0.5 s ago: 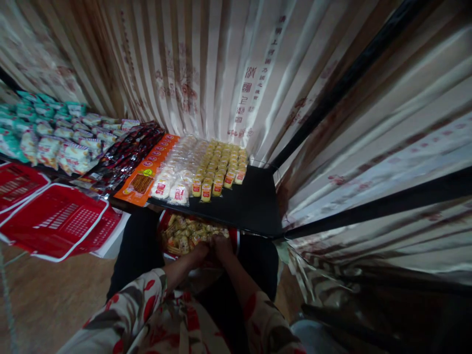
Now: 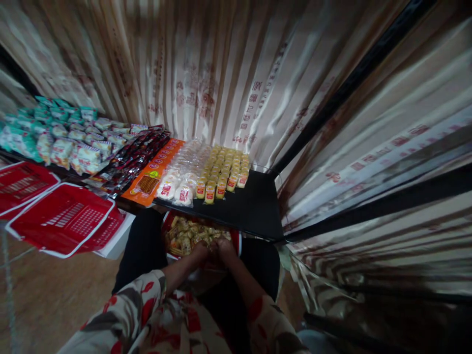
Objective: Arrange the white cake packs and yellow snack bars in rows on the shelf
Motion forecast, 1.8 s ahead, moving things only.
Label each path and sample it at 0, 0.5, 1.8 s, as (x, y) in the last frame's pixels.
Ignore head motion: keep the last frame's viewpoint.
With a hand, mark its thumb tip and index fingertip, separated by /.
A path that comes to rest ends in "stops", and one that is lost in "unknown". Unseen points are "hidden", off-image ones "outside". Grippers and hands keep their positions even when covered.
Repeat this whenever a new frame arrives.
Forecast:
yellow snack bar: hidden (218, 238) (246, 186)

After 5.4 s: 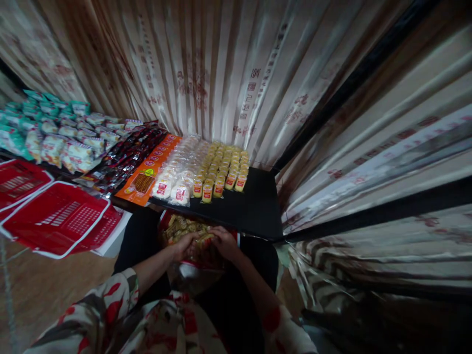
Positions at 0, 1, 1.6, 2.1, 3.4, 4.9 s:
yellow snack bar: (204, 239) (231, 211) (241, 192) (241, 188) stops
left hand: (201, 237)/(199, 242) (230, 194)/(231, 216) (244, 196)/(241, 190) (242, 198)/(237, 186) unknown
right hand: (214, 239)/(207, 233) (235, 217)/(234, 209) (243, 196)/(242, 194) (244, 191)/(247, 187) (246, 192)/(247, 186) (214, 244)/(213, 235)

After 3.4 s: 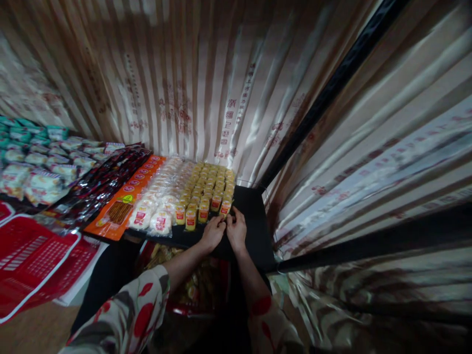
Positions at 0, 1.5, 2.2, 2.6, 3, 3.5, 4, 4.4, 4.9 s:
yellow snack bar: hidden hidden (188, 281) (199, 257) (213, 250) (223, 233) (216, 211) stops
right hand: (231, 216)/(233, 208) (201, 280)/(200, 267) (197, 277)/(192, 268) (208, 267)/(207, 257) (229, 253)/(233, 240) (225, 239)/(227, 229) (220, 216)/(222, 209) (219, 216)/(218, 213) (228, 219)/(225, 211)

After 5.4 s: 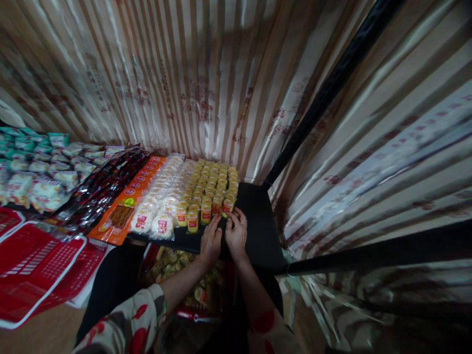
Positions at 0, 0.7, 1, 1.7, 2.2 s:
left hand: (218, 230)/(222, 218) (196, 293)/(199, 290) unknown
right hand: (232, 219)/(227, 213) (197, 290)/(194, 287) (197, 294)/(193, 284) (199, 285)/(196, 283) (206, 269)/(209, 267)

